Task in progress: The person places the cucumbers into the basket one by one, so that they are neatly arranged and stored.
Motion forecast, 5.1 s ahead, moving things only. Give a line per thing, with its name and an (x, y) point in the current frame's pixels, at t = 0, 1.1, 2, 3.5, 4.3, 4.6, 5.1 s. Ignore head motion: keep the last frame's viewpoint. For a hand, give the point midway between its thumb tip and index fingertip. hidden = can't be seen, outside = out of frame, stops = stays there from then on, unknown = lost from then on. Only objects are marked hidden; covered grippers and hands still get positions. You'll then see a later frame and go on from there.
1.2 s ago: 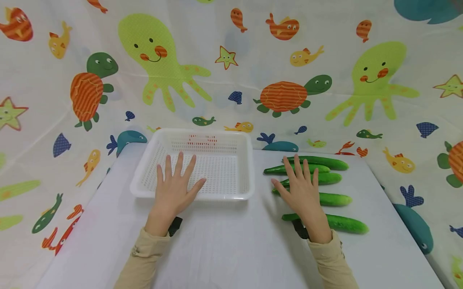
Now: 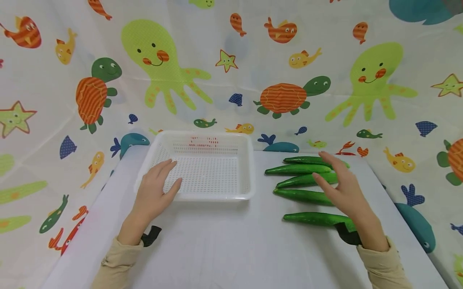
green cucumber: (326, 220) (327, 222) (328, 222) (324, 202) (291, 158) (269, 142) (237, 133)
left hand: (172, 172) (141, 177) (139, 175) (153, 184) stops
right hand: (314, 165) (359, 221) (355, 228) (356, 209) (322, 161) (298, 145) (261, 132)

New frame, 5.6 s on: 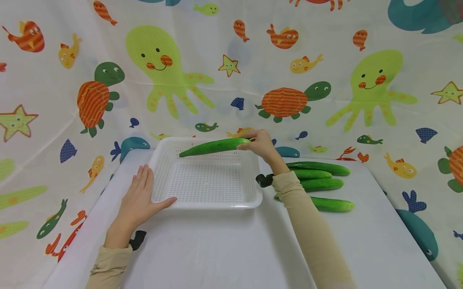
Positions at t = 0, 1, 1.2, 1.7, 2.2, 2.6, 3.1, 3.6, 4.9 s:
green cucumber: (215, 147) (211, 157) (210, 158) stops
green cucumber with pale end: (319, 204) (319, 204) (319, 204) (319, 204) (319, 204) (319, 204) (319, 204) (319, 194) (322, 199)
right hand: (234, 142) (229, 155) (230, 154) (227, 151) (253, 138) (313, 150) (355, 181) (340, 199) (342, 204)

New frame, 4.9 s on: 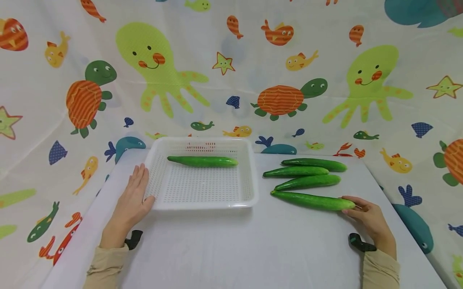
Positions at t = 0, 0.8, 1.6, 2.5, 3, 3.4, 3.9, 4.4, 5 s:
green cucumber with pale end: (313, 201) (317, 194) (305, 162) (239, 138) (210, 146) (201, 156) (202, 163) (202, 173) (202, 172)
right hand: (340, 205) (346, 201) (337, 170) (268, 135) (231, 138) (217, 148) (220, 158) (226, 171) (227, 166)

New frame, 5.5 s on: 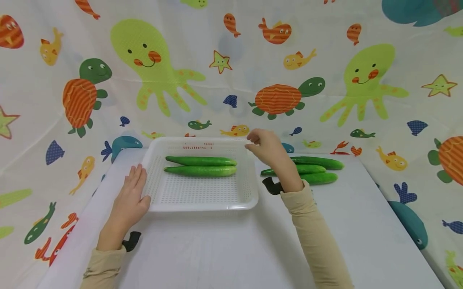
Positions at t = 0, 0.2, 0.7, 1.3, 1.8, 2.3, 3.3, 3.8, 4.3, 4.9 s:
green cucumber: (310, 178) (310, 178) (310, 178) (306, 180) (305, 180) (303, 181) (302, 183) (306, 180) (309, 176) (306, 159)
right hand: (242, 144) (263, 141) (333, 150) (332, 171) (329, 175) (326, 184) (324, 189) (329, 184) (332, 179) (333, 167)

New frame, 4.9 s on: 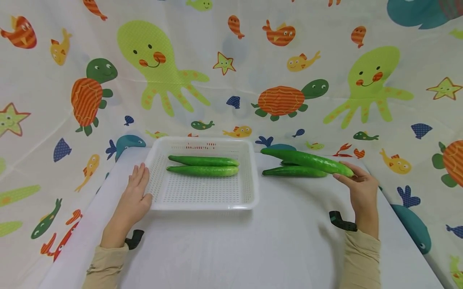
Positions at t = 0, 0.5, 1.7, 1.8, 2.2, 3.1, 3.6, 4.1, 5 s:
green cucumber: (307, 161) (282, 154) (201, 154) (198, 156) (198, 163) (202, 179) (200, 181) (201, 186) (201, 186)
right hand: (335, 168) (311, 160) (214, 144) (211, 145) (210, 153) (223, 177) (224, 179) (233, 157) (338, 146)

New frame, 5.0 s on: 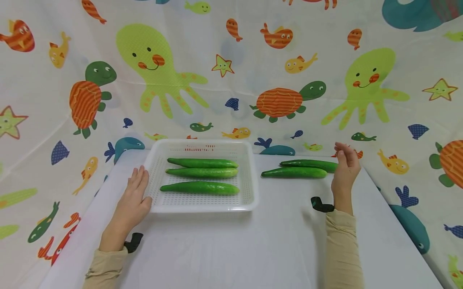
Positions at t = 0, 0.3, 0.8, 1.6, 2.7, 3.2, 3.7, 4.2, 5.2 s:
green cucumber: (294, 173) (294, 173) (294, 172) (291, 174) (295, 173) (298, 169) (295, 159) (285, 149) (221, 151)
right hand: (336, 146) (330, 163) (325, 171) (313, 185) (315, 183) (321, 181) (322, 170) (314, 162) (247, 147)

